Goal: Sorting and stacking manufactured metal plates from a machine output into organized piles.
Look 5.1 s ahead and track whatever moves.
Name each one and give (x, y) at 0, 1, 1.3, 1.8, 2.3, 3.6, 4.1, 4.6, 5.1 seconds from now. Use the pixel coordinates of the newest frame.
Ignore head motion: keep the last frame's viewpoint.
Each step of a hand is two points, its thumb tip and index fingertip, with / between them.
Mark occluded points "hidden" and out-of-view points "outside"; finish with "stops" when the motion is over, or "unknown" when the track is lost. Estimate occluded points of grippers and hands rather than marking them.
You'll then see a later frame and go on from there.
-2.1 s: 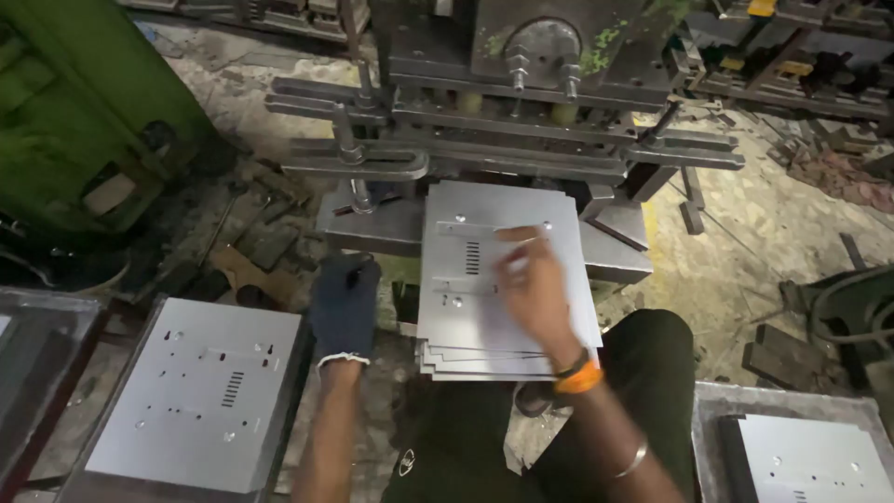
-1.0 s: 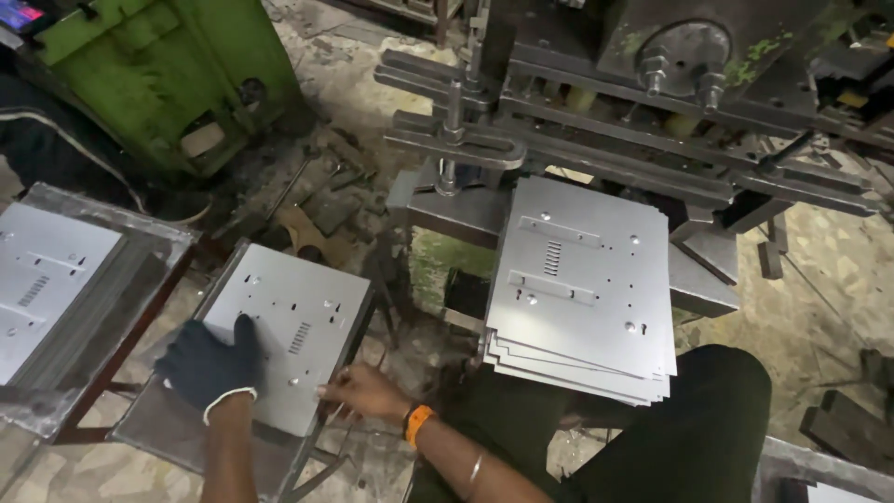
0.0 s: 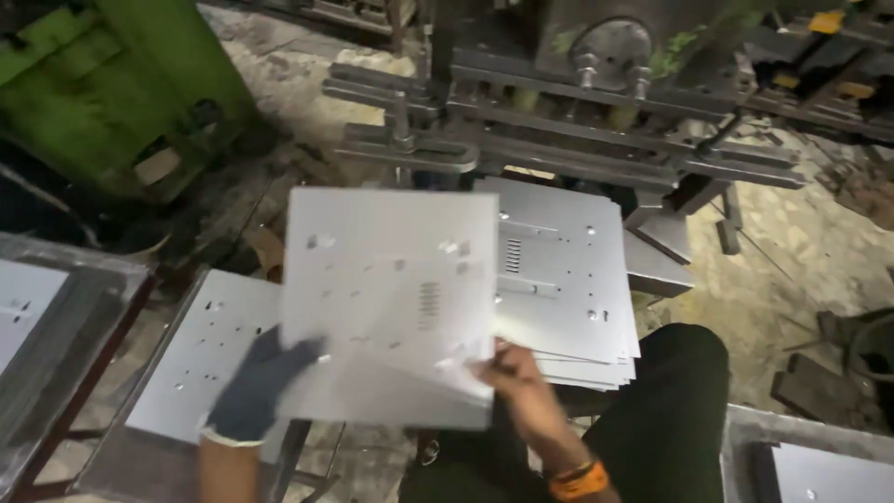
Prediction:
perforated metal plate: (388, 307) (569, 213) (569, 213) (566, 221) (569, 222) (574, 282) (603, 314) (645, 365) (619, 349)
left hand: (318, 342)/(328, 323) (493, 200)/(498, 206) (492, 200)/(496, 205) (490, 199)/(496, 205) (496, 203)/(507, 204) (488, 242)/(486, 231) (380, 214)/(377, 215) (396, 207)/(390, 207) (359, 212)/(362, 222)
right hand: (473, 361)/(463, 350) (632, 227)/(628, 219) (632, 225)/(626, 220) (631, 228)/(627, 224) (636, 225)/(630, 221) (637, 275)/(640, 260) (665, 303)/(669, 289) (766, 365)/(768, 353) (702, 361)/(704, 349)

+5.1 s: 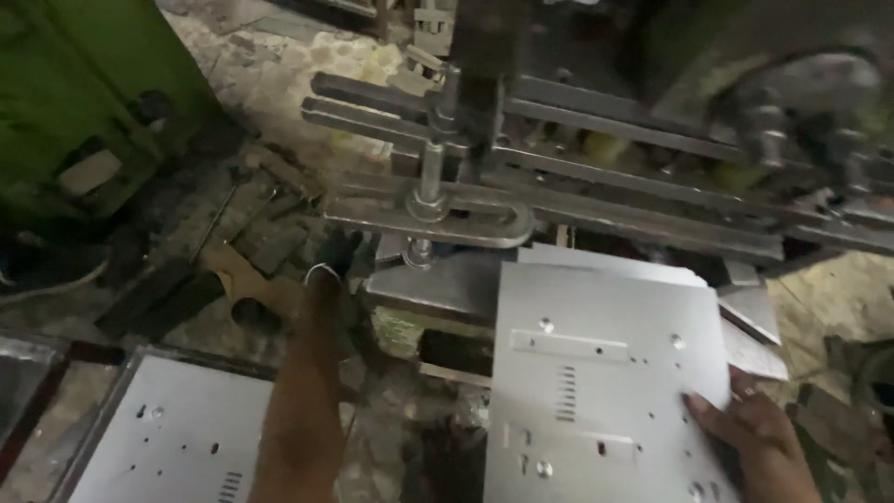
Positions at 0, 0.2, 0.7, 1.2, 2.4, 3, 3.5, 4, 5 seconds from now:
perforated metal plate: (608, 391) (581, 391) (575, 350) (578, 265) (563, 257) (561, 262) (548, 333) hidden hidden
bundle of metal plates: (621, 474) (621, 474) (621, 474) (621, 474) (621, 474) (621, 474) (621, 474) (658, 417) (692, 460)
left hand: (318, 222)/(323, 232) (308, 227)/(314, 241) (471, 338)/(495, 333) (509, 250)/(515, 249) (485, 230)/(486, 234) (486, 235)/(487, 221) (457, 285)/(436, 262) (538, 319)/(481, 262) (580, 332)/(543, 273)
right hand: (698, 413)/(699, 398) (667, 381)/(676, 376) (669, 353)/(667, 355) (669, 268)/(655, 246) (653, 256)/(644, 244) (647, 257)/(642, 242) (653, 323)/(684, 298) (648, 336)/(648, 315) (671, 376)/(661, 360)

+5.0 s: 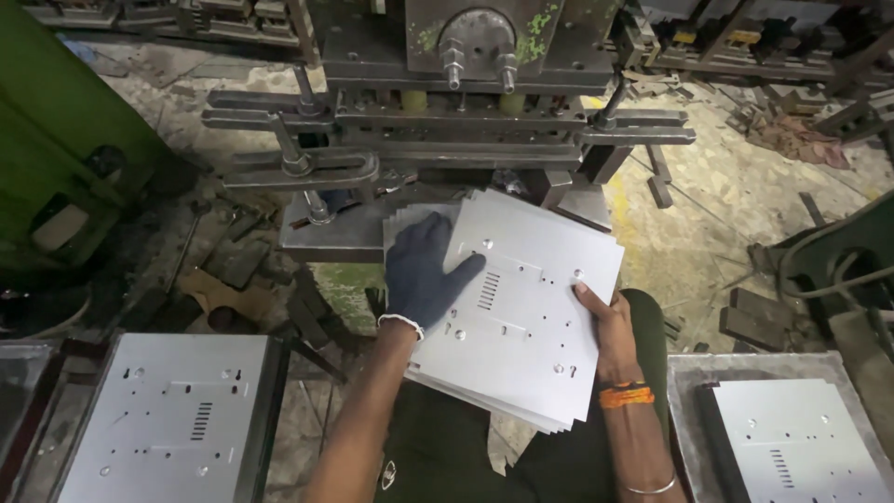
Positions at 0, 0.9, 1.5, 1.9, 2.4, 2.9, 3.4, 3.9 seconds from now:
bundle of metal plates: (514, 310) (509, 302) (525, 209) (512, 226) (509, 233) (509, 209) (528, 225) (714, 411)
left hand: (482, 263)/(444, 223) (469, 235)/(464, 240) (461, 166)/(445, 142) (460, 241)/(421, 187) (462, 250)/(373, 198) (419, 214)/(407, 190) (438, 197)/(439, 189) (623, 346)/(631, 346)
right hand: (579, 288)/(576, 279) (570, 275)/(570, 266) (596, 201)/(614, 177) (582, 236)/(601, 211) (565, 252)/(606, 213) (564, 239)/(572, 226) (586, 251)/(594, 250) (786, 409)/(766, 426)

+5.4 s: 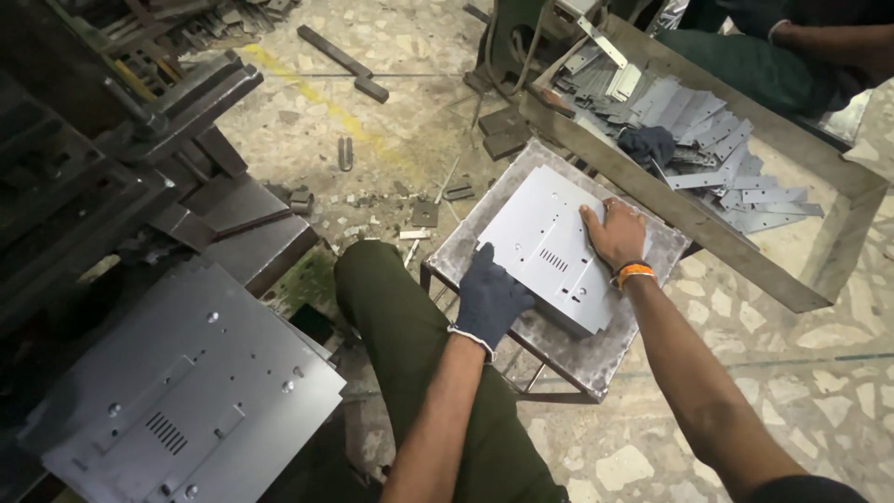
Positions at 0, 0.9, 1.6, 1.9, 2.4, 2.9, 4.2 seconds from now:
bundle of metal plates: (189, 391) (195, 379) (199, 381) (216, 375) (247, 368) (265, 362) (285, 361)
left hand: (488, 245)/(501, 264) (141, 373)/(109, 368) (81, 453)/(32, 440) (118, 440)/outside (162, 407)/(39, 420) (175, 400)/(64, 392) (172, 391)/(114, 356)
right hand: (583, 208)/(605, 202) (277, 301)/(280, 263) (222, 333)/(240, 300) (245, 327)/(263, 310) (262, 300)/(266, 295) (285, 296)/(285, 297) (297, 296)/(304, 289)

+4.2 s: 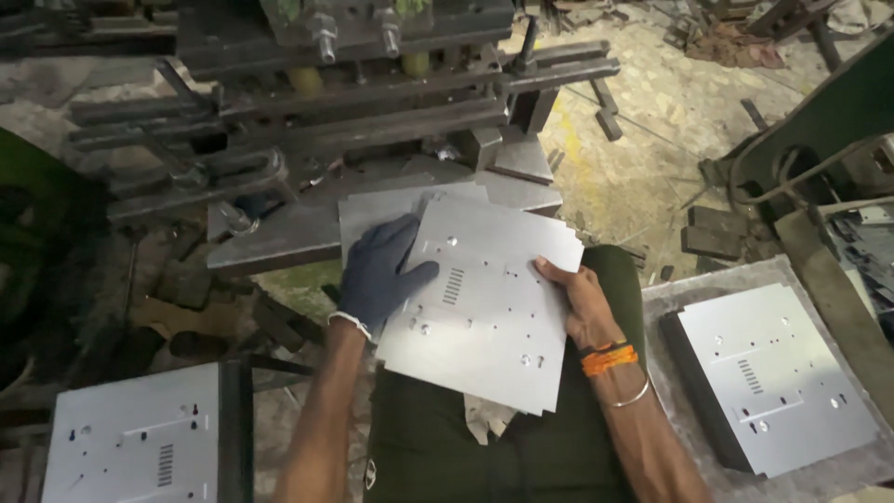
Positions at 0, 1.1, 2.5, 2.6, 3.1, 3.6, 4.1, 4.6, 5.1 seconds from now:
bundle of metal plates: (482, 303) (483, 274) (420, 244) (415, 244) (600, 305) (814, 392) (772, 367) (784, 368) (789, 364)
left hand: (432, 271)/(413, 222) (405, 198)/(396, 235) (313, 255)/(313, 243) (308, 246)/(305, 231) (512, 259)/(512, 263) (770, 390)/(734, 366) (751, 370)/(763, 368) (745, 354)/(768, 362) (664, 320)/(673, 325)
right hand: (540, 263)/(536, 261) (558, 232)/(574, 222) (494, 254)/(506, 246) (491, 248)/(500, 240) (666, 290)/(656, 299) (861, 344)/(854, 378) (803, 336)/(821, 347) (811, 327)/(814, 345) (731, 282)/(742, 276)

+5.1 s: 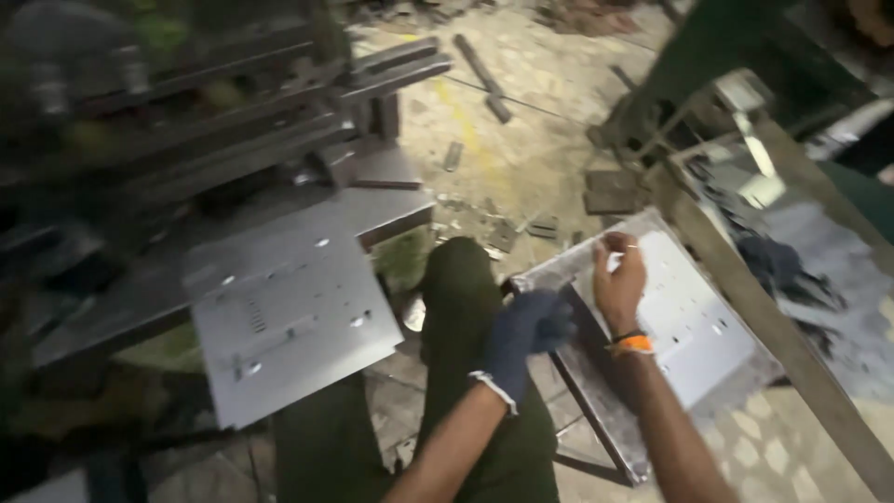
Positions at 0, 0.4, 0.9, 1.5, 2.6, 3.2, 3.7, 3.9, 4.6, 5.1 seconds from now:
perforated metal plate: (293, 314) (259, 289) (397, 306) (650, 306) (586, 308) (586, 308) (586, 308) hidden hidden hidden
left hand: (545, 297)/(555, 299) (176, 301)/(145, 311) (336, 296)/(334, 279) (626, 340)/(605, 322) (393, 273)/(408, 264) (45, 443)/(63, 428) outside outside outside outside
right hand: (599, 246)/(608, 238) (348, 243)/(350, 241) (485, 272)/(476, 264) (676, 274)/(704, 262) (436, 237)/(435, 228) (101, 438)/(104, 433) (105, 454)/(115, 459) (110, 456)/(116, 460) (133, 448)/(142, 444) (134, 455)/(142, 446)

